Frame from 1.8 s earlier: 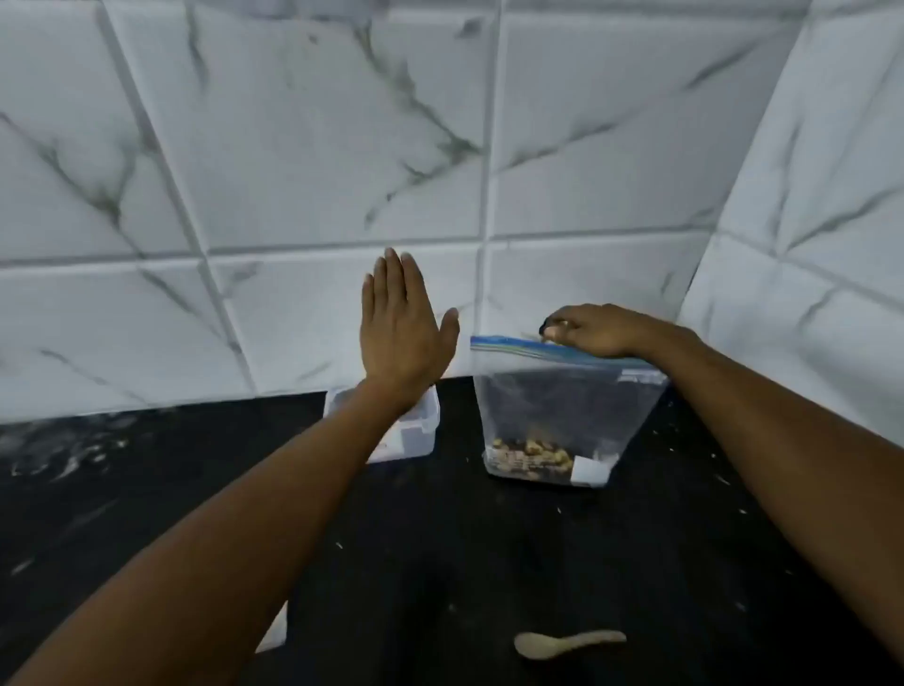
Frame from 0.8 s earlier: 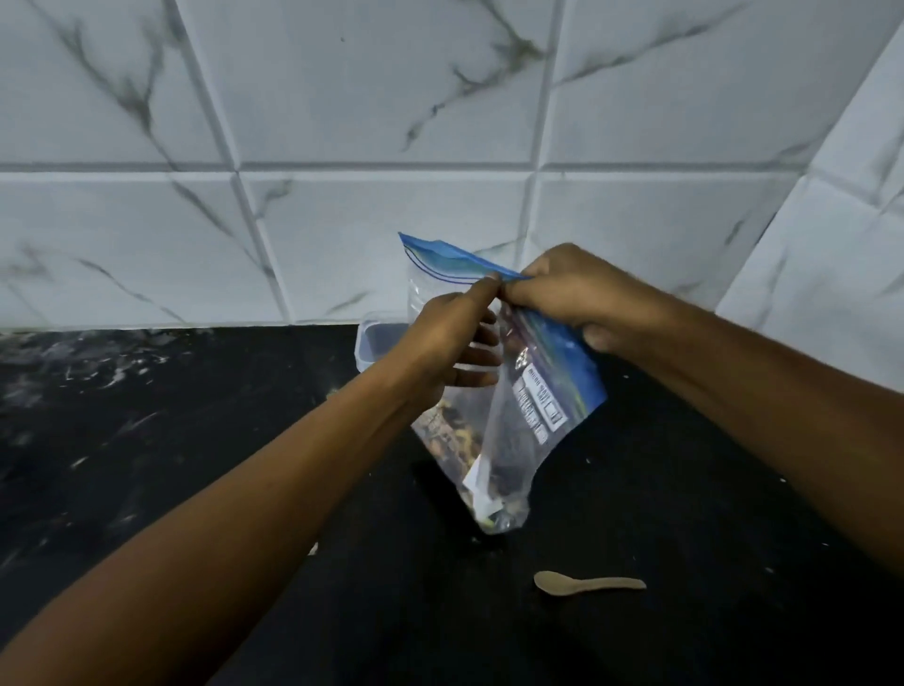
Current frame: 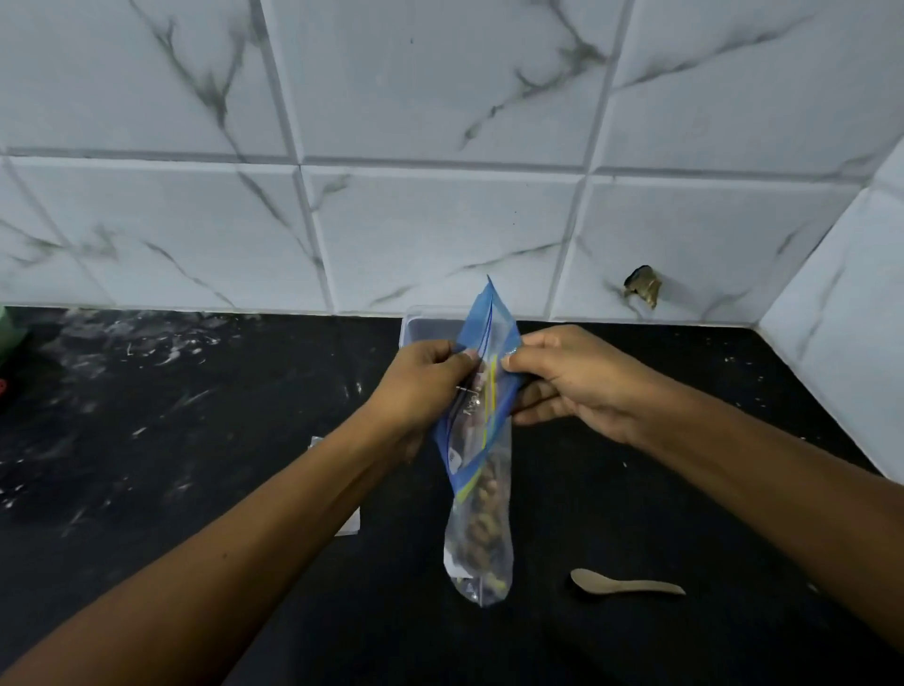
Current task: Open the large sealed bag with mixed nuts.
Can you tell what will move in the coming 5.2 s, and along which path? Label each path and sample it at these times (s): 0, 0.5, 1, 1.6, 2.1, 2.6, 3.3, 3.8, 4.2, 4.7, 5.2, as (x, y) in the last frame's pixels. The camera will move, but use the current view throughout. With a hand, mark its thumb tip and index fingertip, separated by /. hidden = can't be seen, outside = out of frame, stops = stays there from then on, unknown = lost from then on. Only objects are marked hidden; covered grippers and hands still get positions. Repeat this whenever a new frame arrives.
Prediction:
large blue-zip bag of mixed nuts: (480, 453) (481, 473) (491, 457) (506, 488) (504, 481) (493, 484) (502, 481) (517, 460) (516, 471) (528, 460) (513, 480)
left hand: (471, 352)/(483, 375) (408, 401)/(437, 401) (432, 327)/(451, 359) (422, 382)/(442, 401) (491, 488)/(497, 497) (429, 462)/(453, 450) (412, 446)/(431, 458) (456, 385)/(480, 398) (476, 457)/(481, 484) (461, 420)/(483, 423) (449, 406)/(444, 415)
right hand: (502, 365)/(485, 377) (594, 443)/(581, 446) (546, 356)/(535, 371) (558, 393)/(558, 410) (546, 401)/(554, 412) (571, 476)/(575, 414) (566, 396)/(554, 426) (597, 385)/(587, 386) (549, 431)/(539, 398) (574, 403)/(564, 415) (579, 435)/(568, 427)

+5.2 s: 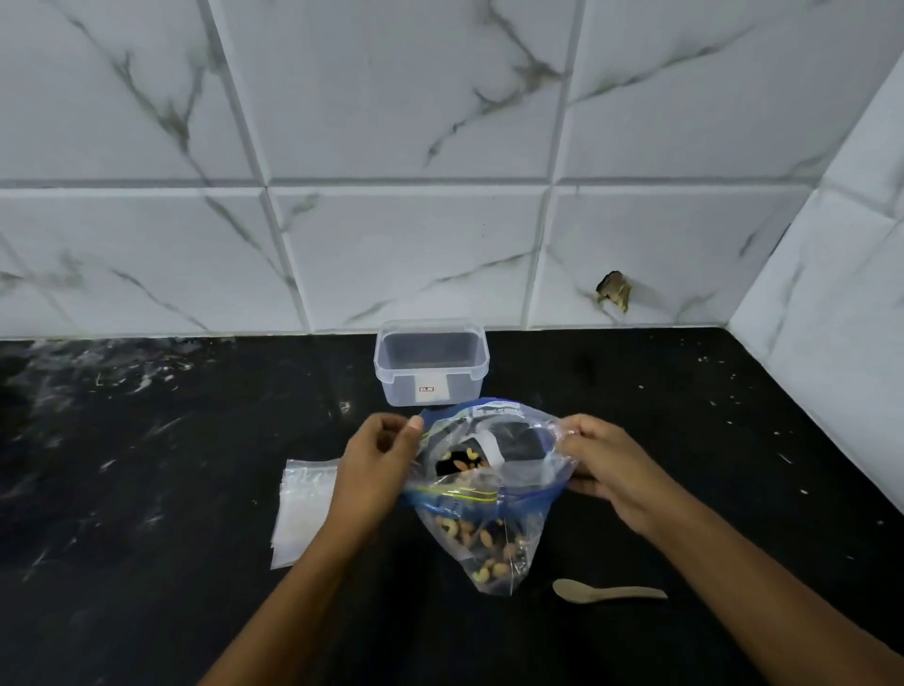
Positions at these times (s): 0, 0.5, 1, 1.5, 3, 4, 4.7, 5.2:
large blue-zip bag of mixed nuts: (487, 492) (488, 498) (490, 494) (480, 498) (500, 490) (494, 495) (491, 493) (482, 521)
left hand: (419, 420)/(416, 430) (443, 412)/(442, 428) (429, 404)/(434, 418) (468, 450)/(447, 515) (439, 425)/(458, 424) (486, 543)/(479, 529) (445, 439)/(452, 436) (467, 442)/(465, 451)
right hand: (551, 443)/(541, 436) (529, 411)/(516, 426) (530, 409)/(527, 427) (517, 425)/(519, 451) (561, 424)/(542, 437) (555, 418)/(554, 436) (555, 465)/(545, 436) (491, 457)/(489, 437)

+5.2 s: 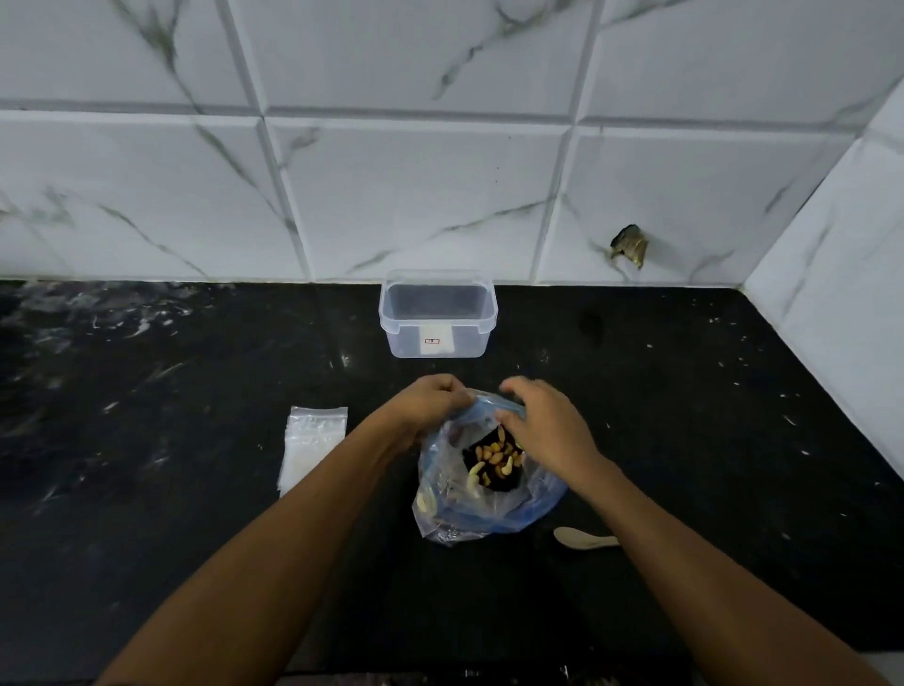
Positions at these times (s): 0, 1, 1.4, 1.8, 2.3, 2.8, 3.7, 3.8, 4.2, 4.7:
large blue-zip bag of mixed nuts: (487, 471) (498, 458) (498, 446) (513, 464) (520, 445) (519, 435) (531, 428) (527, 425) (527, 433) (536, 428)
left hand: (474, 395)/(472, 403) (431, 413)/(449, 415) (520, 492)/(510, 459) (523, 505)/(500, 503) (496, 457)/(462, 435) (487, 445)/(465, 448) (510, 448)/(501, 425) (520, 473)/(517, 442) (492, 492)/(503, 465) (335, 460)/(306, 450)
right hand: (498, 410)/(496, 390) (561, 432)/(552, 434) (513, 415)/(510, 406) (539, 413)/(535, 373) (547, 476)/(528, 436) (547, 439)/(541, 400) (540, 445)/(519, 446) (539, 437)/(520, 427) (553, 433)/(525, 410) (470, 434)/(455, 433)

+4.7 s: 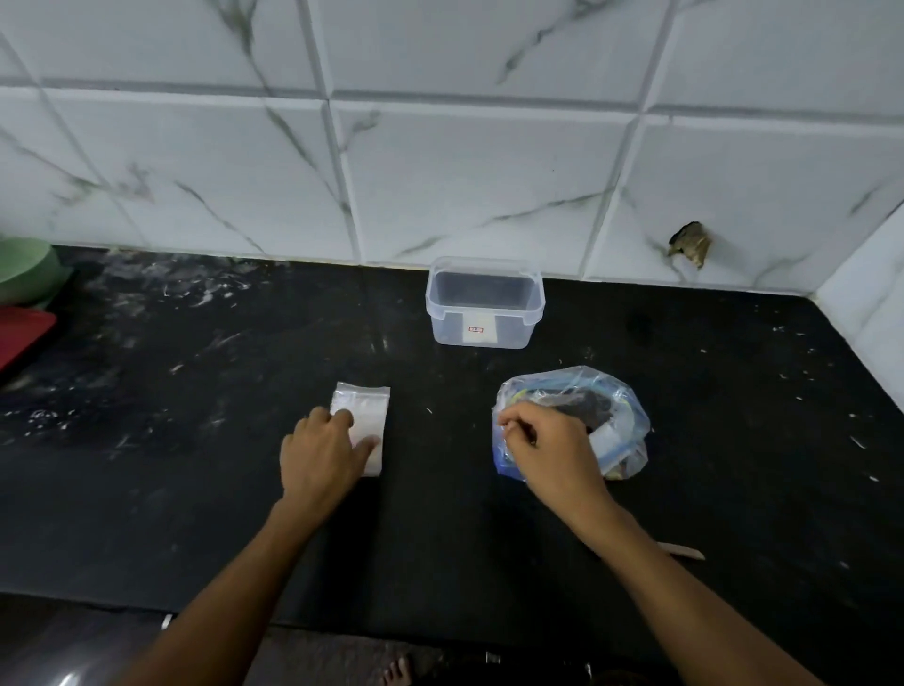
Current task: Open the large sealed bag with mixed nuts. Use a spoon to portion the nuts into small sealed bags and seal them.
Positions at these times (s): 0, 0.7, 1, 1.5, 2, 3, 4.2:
small wooden spoon: (679, 550) (679, 550) (679, 550) (679, 550) (679, 550) (679, 550) (632, 536)
small clear zip bag: hidden (358, 425) (421, 428) (457, 421) (475, 430) (489, 438) (467, 433)
left hand: (375, 437)/(348, 424) (349, 459)/(346, 461) (409, 473)/(408, 453) (460, 409)/(465, 425) (471, 415)/(478, 428) (521, 484)/(488, 383) (494, 465)/(472, 393)
right hand: (510, 422)/(495, 420) (447, 461)/(436, 456) (441, 423)/(442, 421) (466, 426)/(470, 437) (474, 435)/(476, 447) (495, 415)/(499, 421) (648, 556)/(652, 548)

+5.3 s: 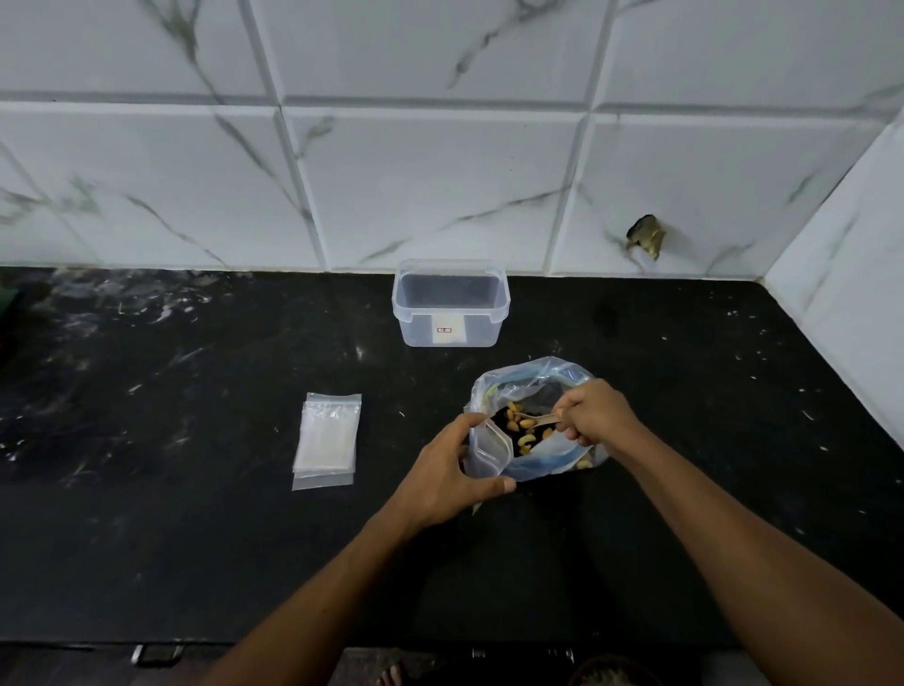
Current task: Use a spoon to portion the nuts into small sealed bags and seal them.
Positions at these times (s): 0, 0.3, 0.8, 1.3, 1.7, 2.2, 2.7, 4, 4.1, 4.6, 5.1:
small wooden spoon: (545, 420) (561, 419) (527, 404) (551, 376) (533, 423) (551, 422) (518, 414) (547, 427) (550, 421) (525, 408) (508, 396)
small clear zip bag: (487, 448) (480, 440) (486, 428) (483, 424) (486, 437) (481, 436) (489, 430) (486, 436) (484, 436) (487, 433) (478, 426)
left hand: (510, 484)/(490, 414) (508, 468)/(481, 403) (513, 445)/(484, 392) (509, 446)/(478, 396) (519, 461)/(489, 408) (510, 464)/(484, 409) (513, 448)/(485, 399) (512, 461)/(487, 409) (509, 459)/(485, 407) (512, 453)/(486, 403) (511, 445)/(479, 402)
right hand: (568, 414)/(554, 417) (592, 415)/(583, 415) (551, 387)/(543, 394) (570, 375)/(567, 373) (558, 417)/(548, 427) (579, 419)/(567, 416) (542, 392)/(534, 406) (578, 423)/(568, 423) (588, 418)/(576, 418) (558, 392)/(549, 400) (526, 400)/(521, 390)

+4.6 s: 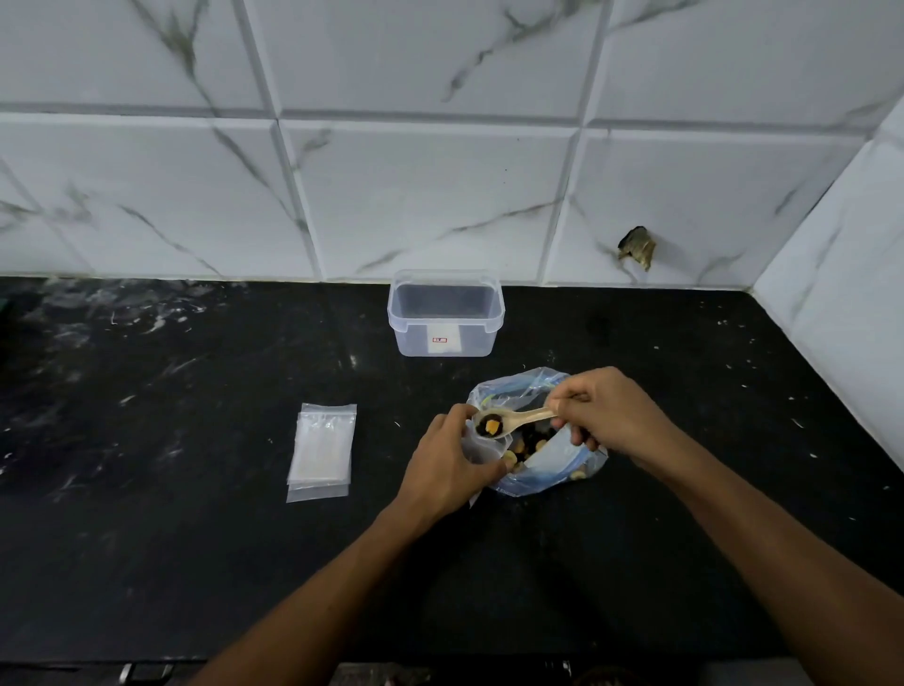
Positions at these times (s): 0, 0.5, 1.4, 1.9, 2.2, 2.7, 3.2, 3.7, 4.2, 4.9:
small wooden spoon: (521, 419) (505, 407) (519, 433) (527, 448) (527, 448) (527, 448) (527, 448) (527, 448) (527, 448) hidden
small clear zip bag: (483, 443) (475, 436) (475, 426) (470, 426) (455, 414) (443, 412) (426, 420) (433, 411) (416, 412) (395, 406)
left hand: (509, 462)/(482, 413) (507, 455)/(475, 412) (510, 447)/(470, 401) (450, 402)/(457, 400) (447, 380)/(453, 388) (423, 382)/(428, 393) (412, 393)/(417, 393) (421, 389)/(424, 389) (395, 385)/(400, 392) (295, 432)/(305, 425)
right hand: (554, 401)/(544, 410) (522, 410)/(518, 400) (495, 418)/(504, 420) (487, 404)/(483, 411) (460, 388)/(459, 392) (462, 389)/(460, 392) (452, 397)/(449, 402) (449, 391)/(447, 392) (425, 400)/(421, 379) (401, 413)/(404, 408)

